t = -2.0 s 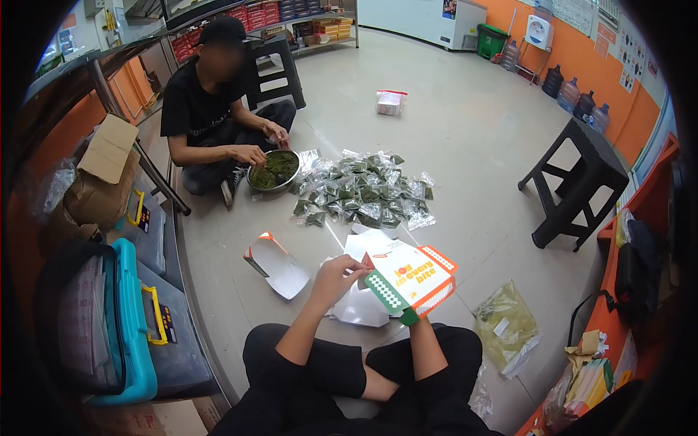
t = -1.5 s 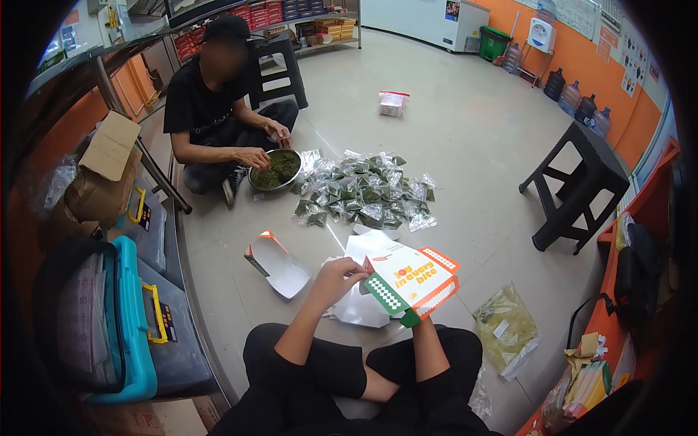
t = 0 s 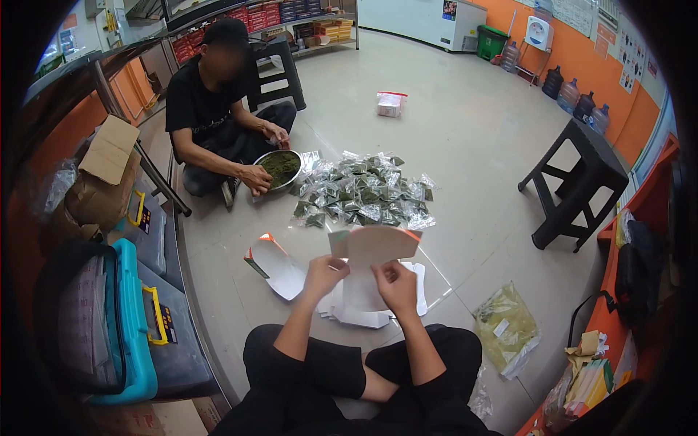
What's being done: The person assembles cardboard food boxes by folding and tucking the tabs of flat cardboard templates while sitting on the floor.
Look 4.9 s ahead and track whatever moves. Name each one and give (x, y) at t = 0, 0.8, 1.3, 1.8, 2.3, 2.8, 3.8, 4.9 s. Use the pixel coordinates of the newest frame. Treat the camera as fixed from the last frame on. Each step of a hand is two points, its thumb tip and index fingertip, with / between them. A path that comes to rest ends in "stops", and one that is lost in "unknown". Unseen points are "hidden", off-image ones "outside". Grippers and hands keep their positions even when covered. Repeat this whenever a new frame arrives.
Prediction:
white cardboard food box with orange and green print: (371, 257) (363, 291) (356, 273) (356, 276) (356, 279) (352, 280) (356, 279) (366, 288)
left hand: (348, 269)/(344, 266) (359, 259)/(357, 256) (360, 259)/(356, 256) (370, 266)/(368, 265) (365, 266)/(368, 262) (365, 269)/(365, 262) (365, 272)/(367, 263) (350, 254)/(337, 238)
right hand: (374, 269)/(384, 273) (382, 270)/(381, 264) (382, 264)/(383, 259) (379, 266)/(380, 263) (378, 268)/(379, 266) (379, 270)/(380, 268) (377, 274)/(379, 271) (405, 262)/(411, 269)

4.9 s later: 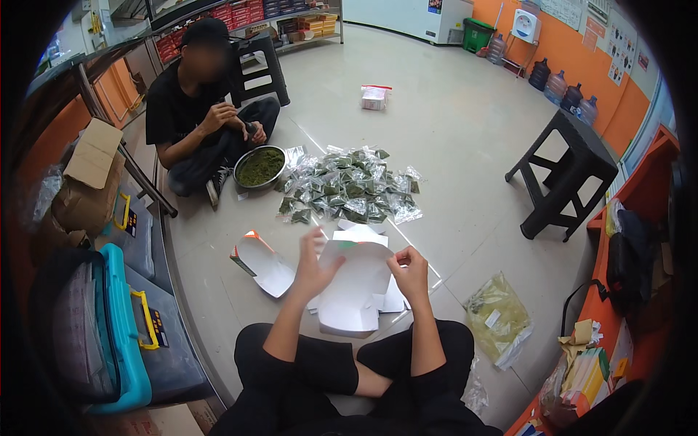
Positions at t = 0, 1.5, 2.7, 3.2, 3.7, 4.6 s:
white cardboard food box with orange and green print: (353, 283) (378, 276) (372, 273) (372, 279) (370, 282) (376, 285)
left hand: (336, 249)/(321, 234) (355, 261)/(355, 258) (352, 262)/(351, 259) (353, 264)/(352, 262) (352, 269)/(350, 267) (360, 271)/(356, 266)
right hand: (392, 256)/(398, 262) (369, 259)/(374, 260) (366, 264)/(368, 263) (364, 268)/(367, 266) (362, 272)/(363, 270) (367, 269)/(367, 261)

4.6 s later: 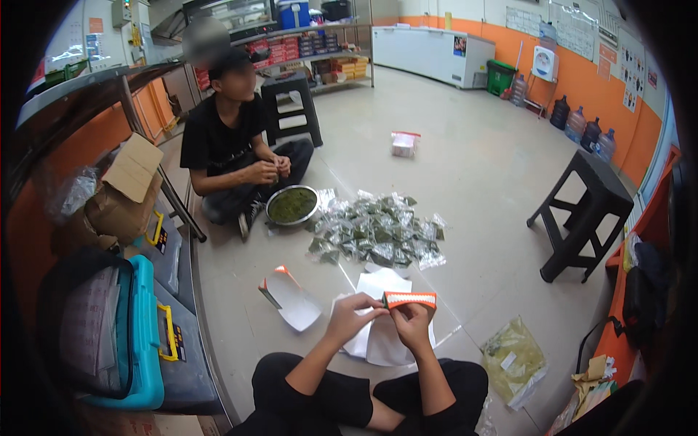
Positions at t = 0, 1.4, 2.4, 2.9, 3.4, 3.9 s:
white cardboard food box with orange and green print: (397, 325) (392, 342) (375, 346) (375, 358) (380, 357) (415, 333)
left hand: (383, 311)/(379, 306) (388, 332)/(389, 315) (370, 305)/(376, 306) (361, 312)/(376, 319) (359, 312)/(369, 317) (271, 289)/(247, 280)
right hand: (390, 310)/(390, 302) (385, 327)/(380, 324) (418, 305)/(417, 297) (397, 313)/(391, 316) (398, 310)/(394, 323) (444, 289)/(432, 296)

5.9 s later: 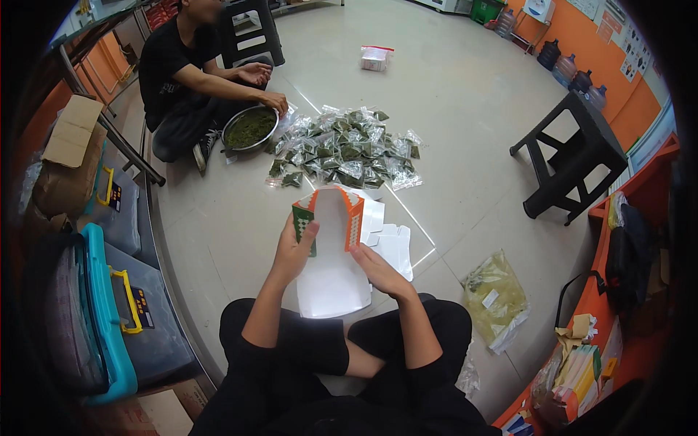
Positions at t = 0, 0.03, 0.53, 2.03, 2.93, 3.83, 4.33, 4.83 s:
white cardboard food box with orange and green print: (330, 251) (332, 250) (360, 214) (257, 222) (256, 229) stops
white cardboard food box with orange and green print: (330, 254) (332, 253) (361, 211) (258, 226) (256, 232) stops
white cardboard box template with yellow and green flaps: (347, 236) (347, 236) (347, 236) (347, 236) (347, 236) (363, 250) (368, 220) (385, 205)
left hand: (313, 221)/(310, 210) (314, 222)/(311, 208) (336, 233)/(332, 225) (272, 248)/(259, 247) (328, 268)/(307, 239) (332, 256)/(330, 248) (338, 231)/(337, 227) (333, 225)/(338, 203)
right hand: (351, 248)/(342, 249) (354, 246)/(344, 248) (385, 225)/(371, 224) (349, 273)/(356, 252) (363, 249)/(383, 233) (358, 264)/(374, 253) (367, 220)/(369, 220) (360, 228)/(364, 223)

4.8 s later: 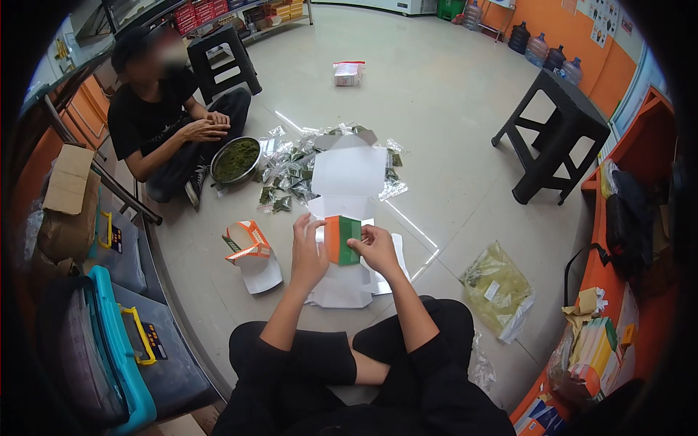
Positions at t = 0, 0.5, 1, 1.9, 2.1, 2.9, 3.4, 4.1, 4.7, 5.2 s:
white cardboard box template with yellow and green flaps: (345, 218) (331, 223) (353, 242) (344, 237) (343, 232) (340, 256) (340, 259) (256, 330) (175, 335) (338, 249)
left hand: (323, 243)/(324, 222) (345, 254)/(350, 231) (336, 242)/(341, 231) (339, 243)/(333, 237) (309, 237)/(305, 239) (322, 225)/(320, 226) (321, 230)/(320, 231) (214, 370)/(206, 346) (161, 380)/(148, 346) (329, 256)/(328, 249)
right hand: (350, 242)/(353, 237) (357, 244)/(356, 238) (381, 239)/(367, 231) (364, 225)/(370, 215) (321, 268)/(340, 256) (296, 416)/(320, 413) (295, 417)/(326, 421) unknown

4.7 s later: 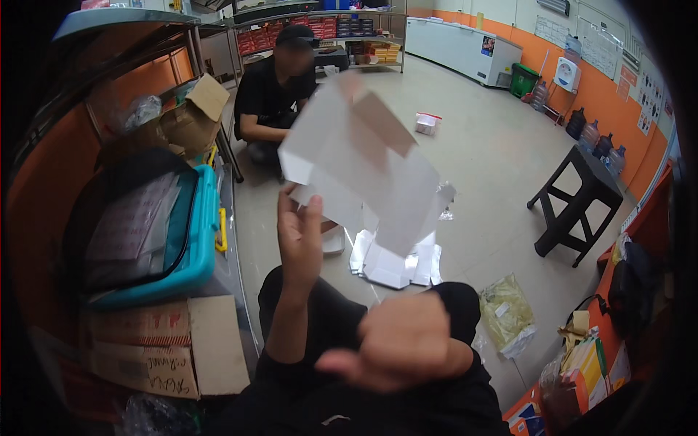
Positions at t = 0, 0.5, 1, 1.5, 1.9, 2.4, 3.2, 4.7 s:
white cardboard box template with yellow and green flaps: (362, 169) (417, 211) (414, 211) (411, 207) (414, 207) (413, 208) (418, 211) (422, 236)
left hand: (320, 197)/(316, 181) (410, 212)/(411, 209) (404, 212)/(403, 212) (405, 210)/(404, 208) (405, 209)/(405, 205) (405, 212)/(405, 209) (405, 218)/(405, 214) (398, 228)/(406, 205)
right hand: (334, 347)/(378, 343) (443, 194)/(427, 211) (427, 205)/(425, 211) (414, 211)/(414, 209) (416, 212)/(417, 211) (413, 214)/(415, 214) (416, 220)/(416, 214) (415, 225)/(411, 217)

